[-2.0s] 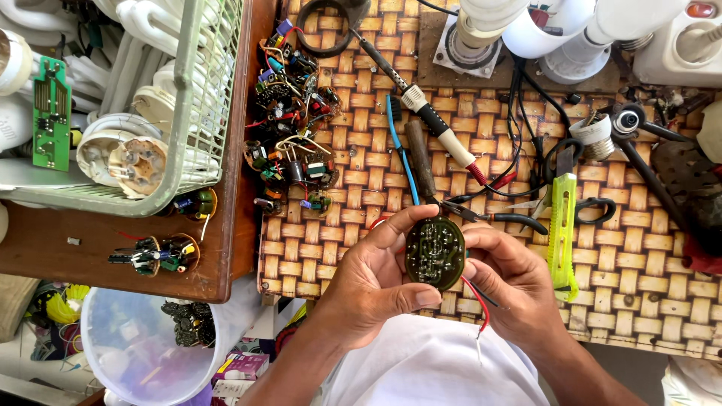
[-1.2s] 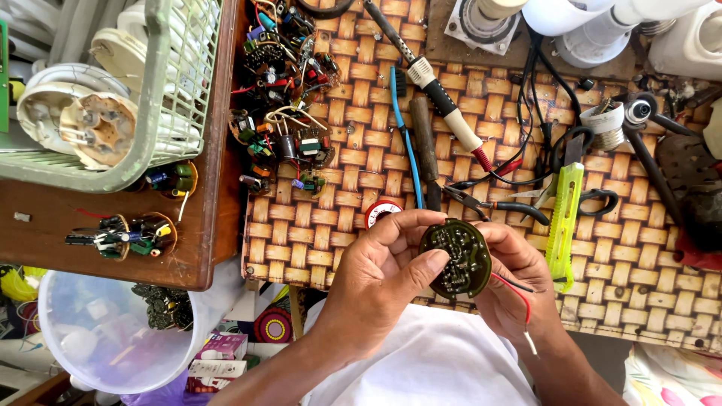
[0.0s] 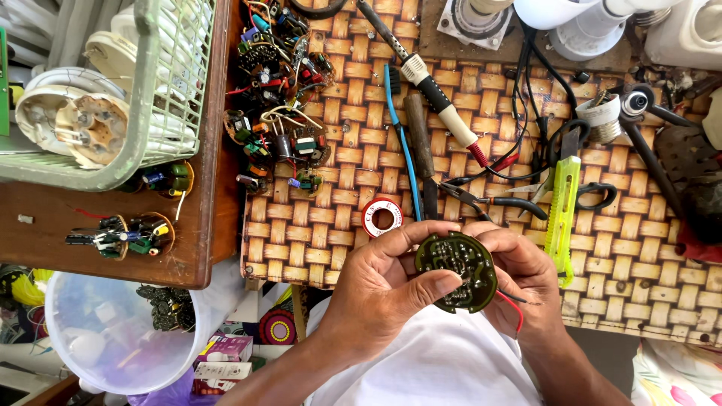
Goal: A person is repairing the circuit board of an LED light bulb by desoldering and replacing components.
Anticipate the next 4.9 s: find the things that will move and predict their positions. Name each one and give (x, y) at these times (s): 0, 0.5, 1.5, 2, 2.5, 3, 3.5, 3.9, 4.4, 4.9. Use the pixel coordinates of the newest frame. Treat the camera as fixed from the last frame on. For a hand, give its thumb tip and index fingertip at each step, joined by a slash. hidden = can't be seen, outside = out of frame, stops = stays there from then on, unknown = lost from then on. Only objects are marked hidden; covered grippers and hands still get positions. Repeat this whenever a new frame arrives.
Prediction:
round green circuit board: (456, 272) (454, 279) (444, 249) (449, 255) (377, 209) (408, 206) (457, 225) stops
small green capacitor: hidden hidden hidden hidden (480, 243) (483, 229) (507, 227) (494, 226) (392, 237) (381, 242)
wooden-handled knife: (425, 170) (425, 170) (425, 170) (425, 170) (425, 170) (425, 170) (425, 170) (425, 170) (425, 170) (416, 133)
left hand: (452, 280)/(454, 230) (454, 286)/(452, 238) (462, 294)/(429, 232) (459, 293)/(437, 241) (394, 228)/(363, 186) (427, 227)/(416, 195) (484, 253)/(475, 225) (470, 252)/(464, 211) (378, 226)/(381, 218) (377, 233)/(378, 214)
right hand: (493, 270)/(474, 256) (494, 280)/(474, 267) (470, 267)/(472, 255) (471, 273)/(471, 260) (474, 258)/(483, 238) (479, 243)/(489, 218) (504, 241)/(512, 219) (491, 242)/(505, 221) (432, 176)/(441, 153) (408, 144)/(413, 109)

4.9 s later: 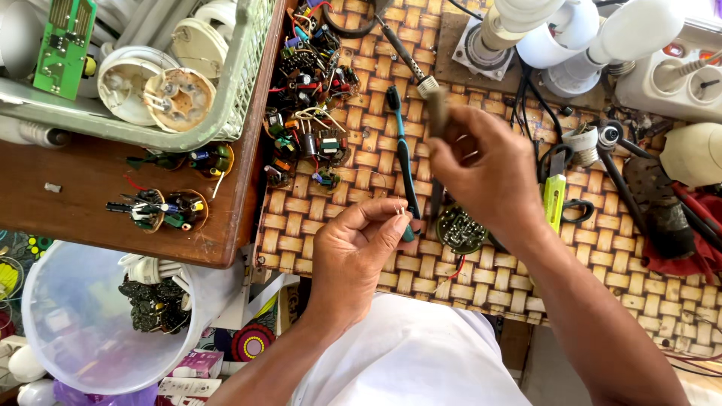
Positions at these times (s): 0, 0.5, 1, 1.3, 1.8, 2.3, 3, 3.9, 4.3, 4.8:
small green capacitor: (406, 232) (417, 236) hidden hidden hidden hidden hidden (454, 270) (452, 272) hidden
wooden-handled knife: (438, 141) (537, 211) (501, 250) (488, 247) (474, 252) (471, 256) (467, 247) (505, 259) (491, 255) (578, 181)
left hand: (404, 223)/(404, 207) (418, 223)/(421, 207) (443, 237)/(451, 223) (454, 241)/(458, 229) (462, 258)/(464, 240) (463, 260)/(463, 244) (452, 258)/(456, 241) (466, 254)/(467, 238) (463, 251)/(474, 245) (447, 236)/(451, 226)
right hand: (434, 148)/(439, 119) (553, 233)/(569, 206) (522, 271)/(491, 241) (492, 253)/(482, 228) (484, 253)/(472, 230) (479, 257)/(470, 235) (479, 249)/(467, 234) (508, 260)/(495, 233) (498, 256)/(483, 231) (574, 195)/(581, 164)

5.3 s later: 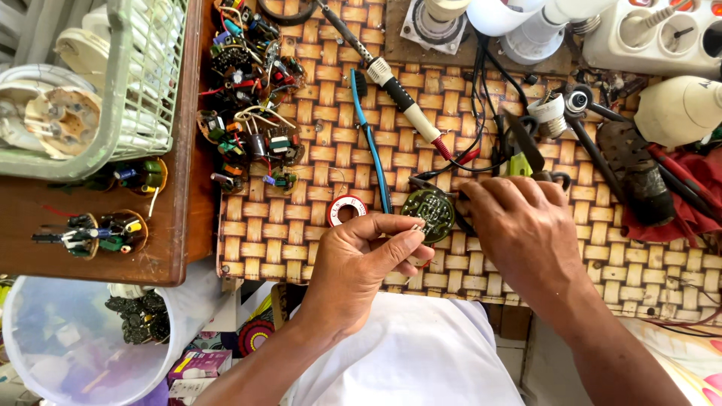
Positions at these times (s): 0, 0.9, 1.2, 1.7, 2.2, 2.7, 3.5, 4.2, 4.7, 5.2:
wooden-handled knife: (539, 167) (539, 167) (539, 167) (539, 167) (539, 167) (539, 167) (539, 167) (539, 167) (539, 167) (554, 199)
black-handled pliers: (453, 200) (521, 217) (500, 248) (480, 251) (476, 263) (474, 263) (482, 259) (537, 204) (473, 200) (471, 198)
left hand: (417, 237)/(421, 225) (432, 256)/(433, 248) (434, 260)/(437, 254) (432, 262)/(439, 259) (436, 275)/(434, 285) (434, 271)/(439, 277) (431, 263)/(434, 259) (416, 255)/(423, 250) (438, 232)/(440, 216) (447, 231)/(449, 209)
right hand: (468, 206)/(462, 179) (539, 240)/(508, 230) (475, 249)/(490, 255) (467, 261)/(478, 258) (465, 267)/(485, 270) (462, 272)/(463, 263) (466, 266)/(454, 254) (525, 210)/(508, 228) (473, 209)/(489, 202) (560, 207)/(549, 190)

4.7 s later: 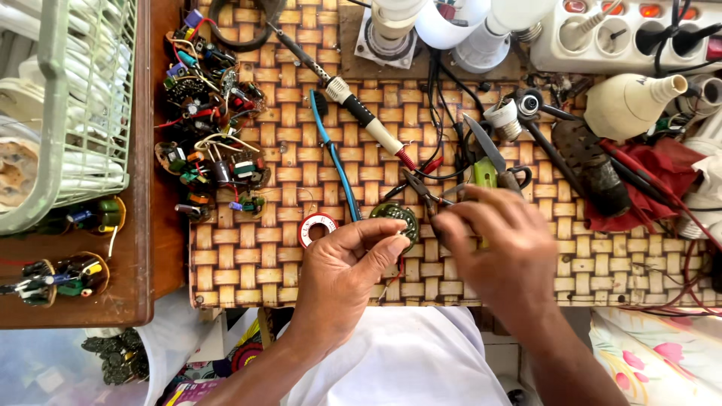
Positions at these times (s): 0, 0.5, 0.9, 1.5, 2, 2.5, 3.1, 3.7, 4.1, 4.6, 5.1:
round green circuit board: (394, 226) (394, 226) (394, 226) (394, 226) (394, 226) (394, 226) (394, 226) (394, 226) (394, 226) (402, 229) (413, 235)
small green capacitor: hidden hidden hidden hidden hidden hidden hidden (407, 250) (436, 246) (470, 226) (457, 230)
wooden-handled knife: (503, 173) (511, 200) (429, 250) (429, 226) (428, 207) (470, 190) (517, 170) (513, 175) stops
left hand: (401, 242)/(404, 226) (410, 240)/(413, 218) (415, 256)/(419, 235) (401, 256)/(408, 239) (399, 257)/(406, 238) (393, 254)/(399, 236) (378, 246)/(372, 223) (413, 260)/(387, 210) (426, 260)/(411, 217) (425, 249)/(407, 207) (433, 250)/(412, 223)
right hand: (436, 216)/(451, 207) (516, 208)/(505, 193) (434, 254)/(418, 217) (434, 245)/(426, 209) (429, 233)/(426, 196) (419, 253)/(411, 214) (499, 169)/(517, 139) (417, 268)/(411, 254) (444, 256)/(441, 246) (476, 230)/(479, 223) (468, 235)/(463, 224)

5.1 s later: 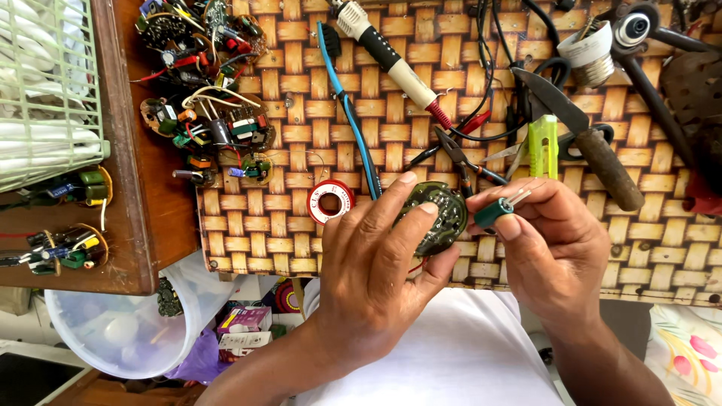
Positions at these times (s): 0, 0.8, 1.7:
left hand: (457, 240)/(427, 210) (455, 261)/(424, 237) (460, 262)/(437, 235)

